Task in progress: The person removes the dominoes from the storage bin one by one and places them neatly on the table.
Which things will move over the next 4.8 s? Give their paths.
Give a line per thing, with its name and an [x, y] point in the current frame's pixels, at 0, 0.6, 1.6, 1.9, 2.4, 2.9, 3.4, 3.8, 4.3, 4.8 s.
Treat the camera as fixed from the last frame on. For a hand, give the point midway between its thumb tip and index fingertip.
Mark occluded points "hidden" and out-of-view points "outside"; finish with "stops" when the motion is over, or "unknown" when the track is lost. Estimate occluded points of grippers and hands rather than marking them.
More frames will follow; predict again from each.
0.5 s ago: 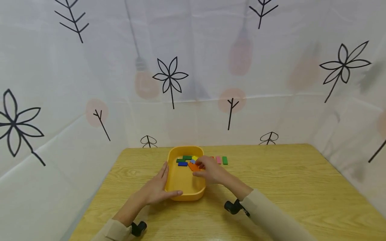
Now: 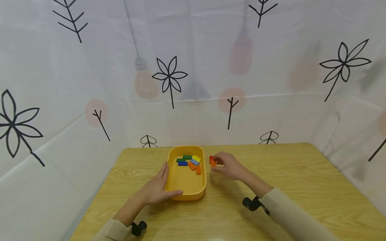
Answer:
orange domino: [213, 164] [230, 160] stops
right hand: [218, 166] [234, 161] [238, 160] [238, 161] [239, 158] [232, 156] [214, 161] [199, 167] [186, 169] [187, 167]

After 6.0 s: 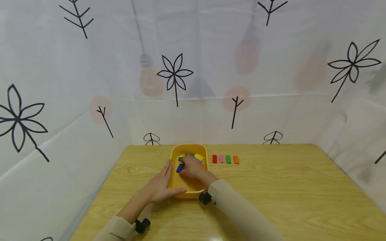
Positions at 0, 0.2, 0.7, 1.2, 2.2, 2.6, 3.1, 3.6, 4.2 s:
dark blue domino: [180, 168] [178, 172] [178, 171] [191, 169] [230, 163] [245, 159] [244, 160] [244, 159] hidden
right hand: [186, 171] [183, 175] [181, 175] [194, 173] [233, 165] [249, 161] [248, 161] [248, 160] [225, 155]

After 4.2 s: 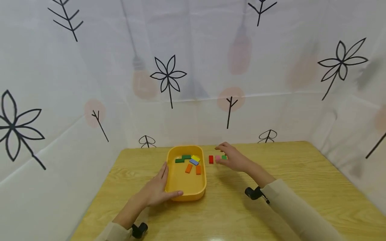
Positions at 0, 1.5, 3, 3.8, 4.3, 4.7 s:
orange domino: [189, 169] [188, 169] [179, 173] [187, 169] [198, 168] [207, 163]
right hand: [221, 155] [192, 170] [182, 175] [190, 173] [200, 170] [211, 165]

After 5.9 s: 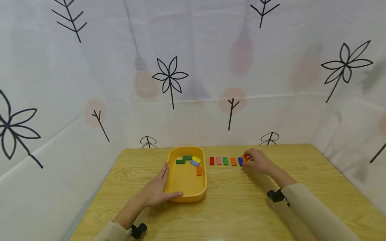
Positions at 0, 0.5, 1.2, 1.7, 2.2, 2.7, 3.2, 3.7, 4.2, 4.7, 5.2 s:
yellow domino: [196, 159] [196, 159] [196, 159] [196, 159] hidden hidden hidden hidden [183, 169] [181, 172] [180, 168]
right hand: [249, 161] [253, 162] [239, 157] [218, 162] [201, 168] [189, 170] [191, 165] [191, 166] [189, 172] [186, 174] [185, 171]

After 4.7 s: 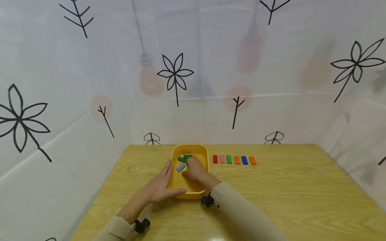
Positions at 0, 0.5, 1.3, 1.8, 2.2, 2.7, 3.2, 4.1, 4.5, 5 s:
yellow domino: [185, 169] [184, 166] [200, 167] [220, 166] [218, 171] stops
right hand: [189, 172] [188, 168] [204, 170] [223, 168] [222, 172] [220, 171] [221, 171] [205, 169] [205, 175] [200, 178]

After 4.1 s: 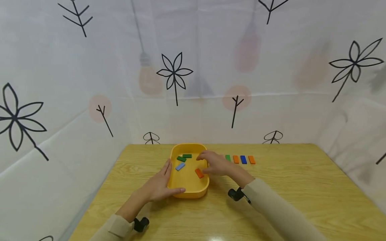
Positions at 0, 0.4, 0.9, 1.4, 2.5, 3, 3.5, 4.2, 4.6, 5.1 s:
orange domino: [199, 173] [199, 173] [193, 176] [183, 176] [180, 176] [194, 172] [211, 169] [224, 169] stops
right hand: [204, 167] [204, 173] [199, 177] [188, 180] [184, 177] [198, 174] [215, 171] [229, 170] [228, 172] [225, 169]

